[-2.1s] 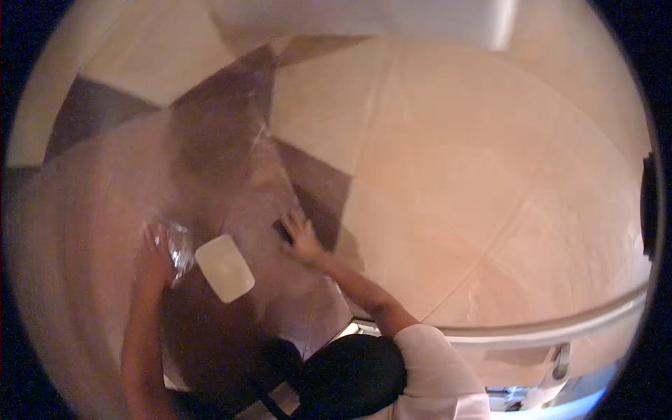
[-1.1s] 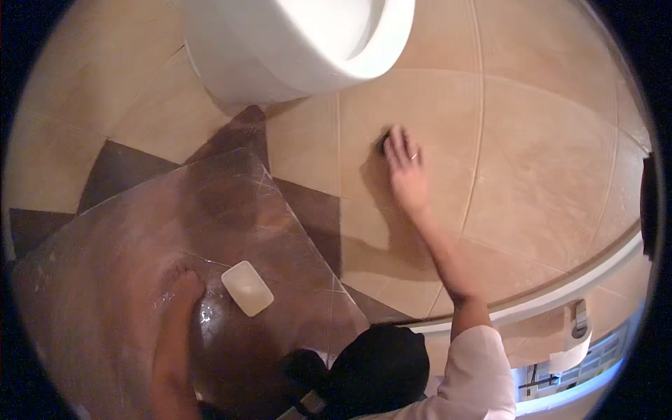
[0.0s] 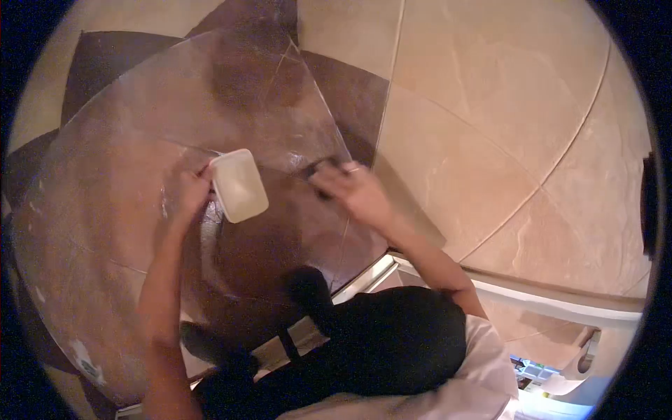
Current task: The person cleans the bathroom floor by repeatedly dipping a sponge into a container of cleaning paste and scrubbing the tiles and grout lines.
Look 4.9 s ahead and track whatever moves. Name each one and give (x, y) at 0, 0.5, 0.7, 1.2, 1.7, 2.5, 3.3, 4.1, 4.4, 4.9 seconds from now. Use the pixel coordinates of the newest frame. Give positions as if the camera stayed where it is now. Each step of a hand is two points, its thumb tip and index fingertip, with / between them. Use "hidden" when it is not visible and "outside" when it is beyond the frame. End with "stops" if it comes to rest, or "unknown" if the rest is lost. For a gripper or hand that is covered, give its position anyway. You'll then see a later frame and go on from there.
dark scouring sponge: (319, 175) (394, 157) (402, 179) (395, 158) (432, 139) (473, 152) (460, 193) (424, 215) (399, 131) (381, 99)
white rectangular tub of cleaning paste: (238, 186) (207, 180) stops
left hand: (210, 166)/(212, 162) (187, 152)/(184, 147) (201, 137)/(196, 125) (202, 127)/(202, 116) (280, 138)/(286, 125) (473, 214)/(482, 173) (453, 227)/(463, 195) (436, 253)/(430, 212) (429, 190)/(413, 147) (418, 147)/(390, 108)
right hand: (342, 194)/(326, 173) (401, 183)/(393, 162) (407, 198)/(401, 178) (399, 190)/(397, 166) (421, 175)/(431, 146) (512, 220)/(517, 198) (511, 210)/(517, 190) (508, 204)/(522, 189) (508, 205)/(521, 188) (510, 201)/(529, 186)

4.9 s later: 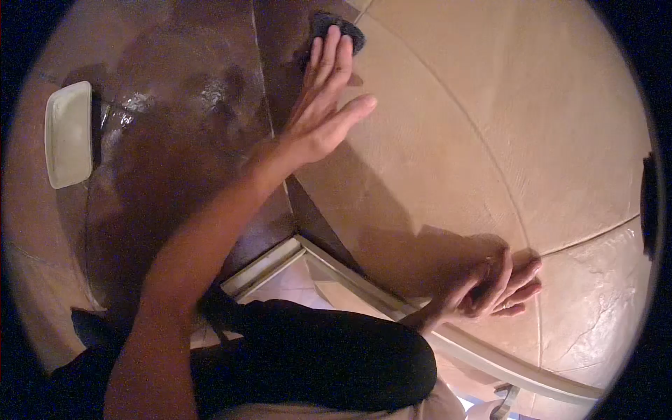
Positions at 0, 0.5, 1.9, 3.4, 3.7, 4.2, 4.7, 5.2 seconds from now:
dark scouring sponge: (336, 35) (349, 83) (336, 17) (303, 149) (277, 53) (320, 59) (376, 24) (288, 79)
left hand: (373, 128)/(347, 54) (370, 173)/(363, 107) (375, 85)/(343, 25) (339, 177)/(303, 134) (303, 73)/(277, 57) (365, 139)/(333, 80) (396, 126)/(395, 54) (326, 134)/(290, 95)
right hand: (485, 265)/(516, 250) (492, 267)/(517, 252) (508, 273)/(518, 258) (493, 263)/(525, 256) (500, 260)/(529, 258) (494, 264)/(525, 258) (500, 265)/(537, 259) (495, 266)/(530, 260)

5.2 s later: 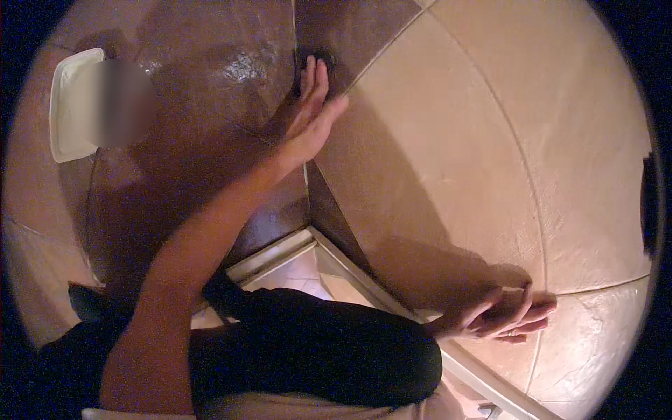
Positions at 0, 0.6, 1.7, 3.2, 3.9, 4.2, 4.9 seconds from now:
dark scouring sponge: (317, 65) (310, 172) (394, 129) (394, 147) (200, 131) (192, 47) (240, 94)
left hand: (352, 128)/(317, 81) (341, 209)/(318, 162) (388, 216)/(408, 159) (354, 175)/(397, 160) (67, 86)/(72, 80) (64, 94)/(71, 88) (63, 86)/(72, 70)
right hand: (507, 294)/(540, 291) (516, 294)/(546, 299) (509, 289)/(537, 288) (377, 162)/(349, 141) (182, 171)/(187, 127) (177, 85)/(191, 49) (227, 100)/(239, 79)

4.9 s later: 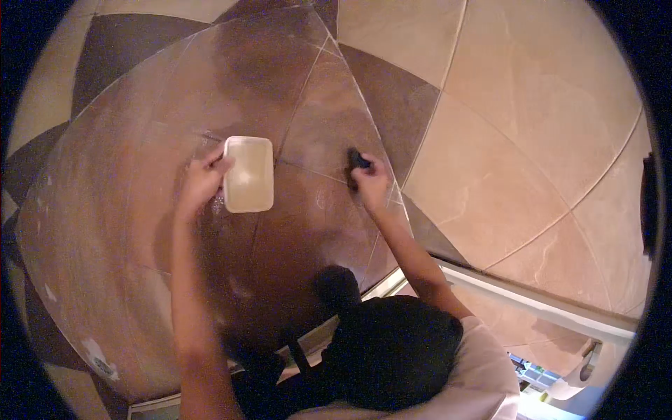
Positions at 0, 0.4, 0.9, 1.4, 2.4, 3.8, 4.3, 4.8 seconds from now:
dark scouring sponge: (358, 164) (262, 196) (318, 149) (309, 137) (343, 118) (249, 141) stops
white rectangular tub of cleaning paste: (249, 174) (260, 168) (239, 174) (191, 181) stops
left hand: (231, 159)/(228, 150) (245, 155)/(240, 141) (219, 160)/(217, 150) (152, 166)/(151, 158) (253, 222)/(251, 206) (256, 222)/(250, 203) (259, 227)/(248, 211) (258, 227)/(249, 211)
right hand: (353, 168)/(355, 155) (271, 212)/(264, 194) (320, 156)/(316, 137) (306, 157)/(307, 135) (332, 135)/(326, 118) (199, 149)/(202, 145) unknown

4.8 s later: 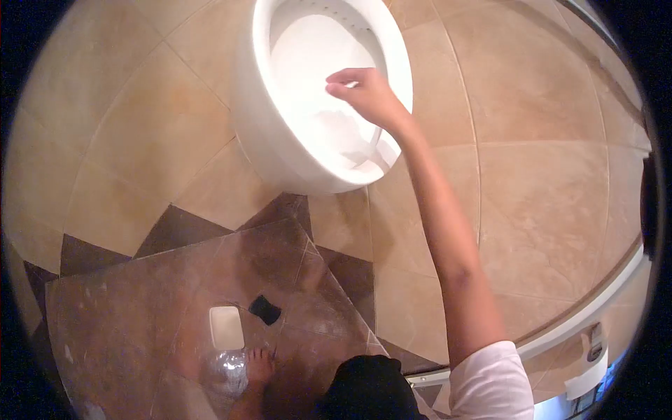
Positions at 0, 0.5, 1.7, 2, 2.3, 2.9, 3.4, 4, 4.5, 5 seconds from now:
dark scouring sponge: (265, 310) (265, 310) (281, 280) (303, 353) (278, 368) (351, 239) (340, 249) (347, 237) (349, 277) (347, 235)
white rectangular tub of cleaning paste: (226, 328) (226, 328) (226, 328) (226, 328) (226, 328) (226, 328) (226, 328) (226, 328) (226, 328) (210, 310)
left hand: (272, 362)/(266, 352) (271, 361)/(264, 349) (225, 349)/(215, 335) (225, 350)/(213, 337) (225, 350)/(215, 338) (225, 349)/(215, 334) (225, 351)/(215, 335) (225, 351)/(214, 334) (216, 352)/(206, 337) (202, 319)/(194, 314)
right hand: (329, 90)/(330, 83) (320, 225)/(295, 235) (276, 286)/(274, 272) (293, 345)/(288, 340) (279, 356)/(270, 350) (343, 264)/(332, 252) (334, 269)/(327, 256) (346, 247)/(339, 235) (347, 285)/(339, 272) (351, 239)/(343, 224)

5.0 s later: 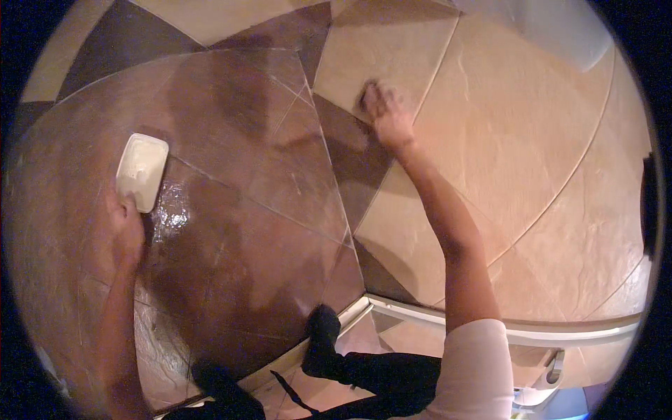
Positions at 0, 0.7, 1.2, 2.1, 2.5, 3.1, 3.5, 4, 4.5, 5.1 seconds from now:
dark scouring sponge: (369, 97) (343, 61) (335, 64) (328, 53) (293, 87) (296, 108) (325, 176) (403, 186) (427, 163) (552, 231)
white rectangular tub of cleaning paste: (141, 172) (179, 162) stops
left hand: (125, 192)/(116, 183) (152, 223)/(144, 191) (151, 222)/(143, 189) (151, 222)/(141, 187) (151, 225)/(141, 190) (154, 223)/(145, 188) (152, 220)/(145, 184) (152, 221)/(148, 189) (170, 182)/(167, 169) (166, 182)/(166, 173)
right hand: (386, 106)/(382, 81) (345, 71)/(345, 54) (340, 72)/(339, 55) (326, 66)/(321, 52) (291, 93)/(294, 82) (292, 124)/(289, 111) (340, 188)/(332, 170) (406, 211)/(396, 189) (429, 202)/(423, 176) (524, 263)/(534, 238)

